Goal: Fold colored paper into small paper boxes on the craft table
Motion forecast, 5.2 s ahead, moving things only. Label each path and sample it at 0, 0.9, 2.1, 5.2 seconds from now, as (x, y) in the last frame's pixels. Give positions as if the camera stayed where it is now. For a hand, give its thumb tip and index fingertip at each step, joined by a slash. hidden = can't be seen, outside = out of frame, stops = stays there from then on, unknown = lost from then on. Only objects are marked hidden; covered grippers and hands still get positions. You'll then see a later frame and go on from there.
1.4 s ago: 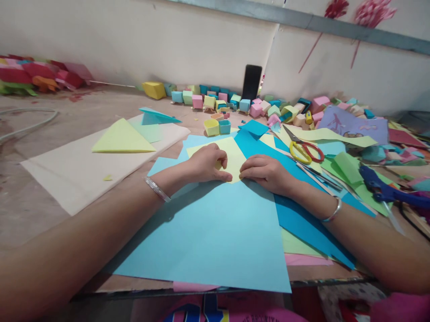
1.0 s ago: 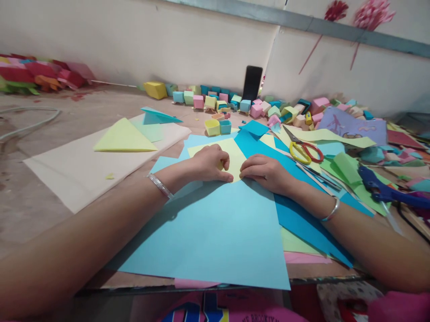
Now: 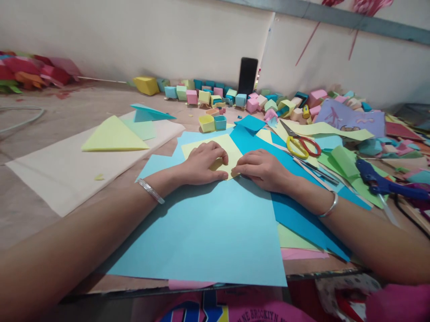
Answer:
pale yellow origami paper: (224, 154) (219, 153) (225, 159) (223, 167)
left hand: (230, 174)/(227, 165) (220, 168)/(229, 162) (210, 167)/(230, 158) (219, 168)/(235, 160)
right hand: (241, 172)/(233, 176) (235, 180)/(223, 184) (249, 167)/(236, 163) (242, 184)/(234, 184)

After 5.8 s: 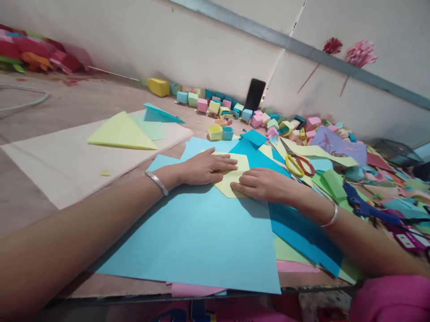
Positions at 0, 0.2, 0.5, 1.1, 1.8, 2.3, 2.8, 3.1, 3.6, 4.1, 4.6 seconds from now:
left hand: (225, 177)/(239, 170) (224, 177)/(239, 169) (225, 178)/(240, 170) (227, 175)/(237, 173) (239, 213)/(230, 193) (217, 196)/(213, 203) (216, 204)/(217, 215) (220, 205)/(227, 206) (218, 204)/(225, 208) (222, 205)/(229, 204) (221, 207)/(232, 206)
right hand: (244, 188)/(235, 188) (256, 191)/(246, 191) (248, 188)/(242, 188) (250, 186)/(247, 190) (251, 176)/(245, 180) (239, 194)/(242, 199) (234, 184)/(244, 192) (232, 188)/(243, 192) (233, 185)/(242, 191) stops

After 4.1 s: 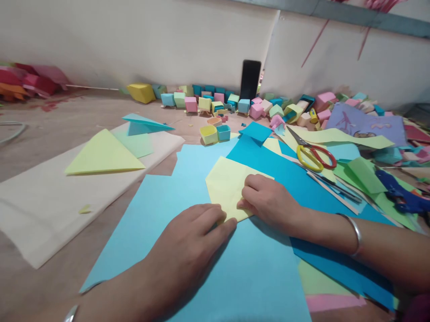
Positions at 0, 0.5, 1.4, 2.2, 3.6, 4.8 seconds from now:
pale yellow origami paper: (232, 188) (232, 187) (237, 188) (238, 192) (229, 196) (228, 191)
left hand: (226, 234)/(235, 227) (225, 236)/(239, 229) (238, 244)/(244, 224) (233, 244)/(229, 255) (214, 221)/(215, 228) (219, 219)/(212, 235)
right hand: (240, 197)/(249, 201) (240, 198)/(248, 199) (264, 208)/(274, 197) (264, 209)/(275, 198) (253, 205)/(249, 207) (237, 200)/(251, 201)

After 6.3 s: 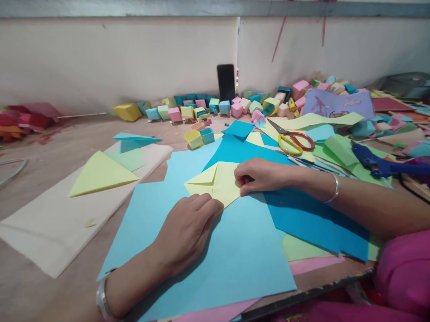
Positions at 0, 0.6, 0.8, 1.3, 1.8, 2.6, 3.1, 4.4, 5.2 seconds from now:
left hand: (216, 213)/(223, 211) (220, 229)/(217, 222) (222, 228)/(216, 223) (218, 231)/(201, 239) (211, 215)/(215, 210) (205, 205)/(198, 204) (183, 203)/(202, 208) (209, 223)/(217, 231) (217, 231)/(213, 238)
right hand: (241, 193)/(245, 190) (242, 192)/(246, 189) (237, 197)/(243, 192) (240, 194)/(245, 189) (236, 157)/(240, 166) (247, 165)/(225, 165) (235, 197)/(236, 198) (224, 197)/(240, 193) (222, 194)/(242, 190)

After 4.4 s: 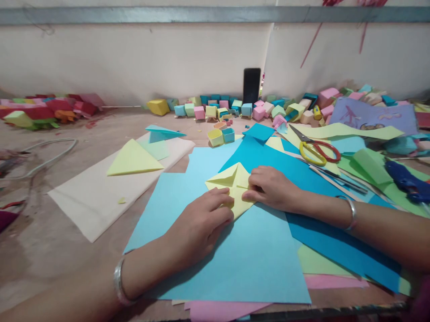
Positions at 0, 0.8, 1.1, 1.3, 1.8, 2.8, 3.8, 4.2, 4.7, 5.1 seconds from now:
left hand: (226, 217)/(232, 227) (233, 227)/(228, 233) (234, 229)/(229, 235) (233, 228)/(226, 236) (232, 222)/(232, 227) (229, 225)/(222, 234) (233, 227)/(236, 229) (227, 221)/(235, 223) (236, 222)/(246, 220) (237, 223)/(246, 221)
right hand: (240, 195)/(256, 194) (239, 192)/(258, 192) (240, 191)/(257, 190) (240, 191)/(257, 190) (242, 193)/(258, 190) (241, 187)/(254, 184) (237, 187)/(254, 185) (237, 187)/(254, 184) (241, 187)/(254, 183) (251, 192)/(263, 193)

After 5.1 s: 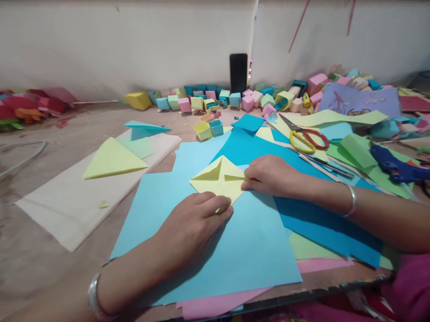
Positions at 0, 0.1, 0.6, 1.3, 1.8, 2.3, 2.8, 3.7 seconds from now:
left hand: (226, 218)/(236, 215) (226, 218)/(236, 215) (225, 218)/(237, 214) (225, 221)/(234, 215) (222, 221)/(223, 222) (211, 199)/(214, 198) (210, 199)/(211, 203) (205, 187)/(203, 193)
right hand: (241, 185)/(254, 186) (245, 183)/(259, 183) (231, 196)/(244, 196) (248, 186)/(264, 177) (248, 183)/(245, 177) (240, 187)/(243, 189) (234, 184)/(237, 191) (232, 180)/(240, 184)

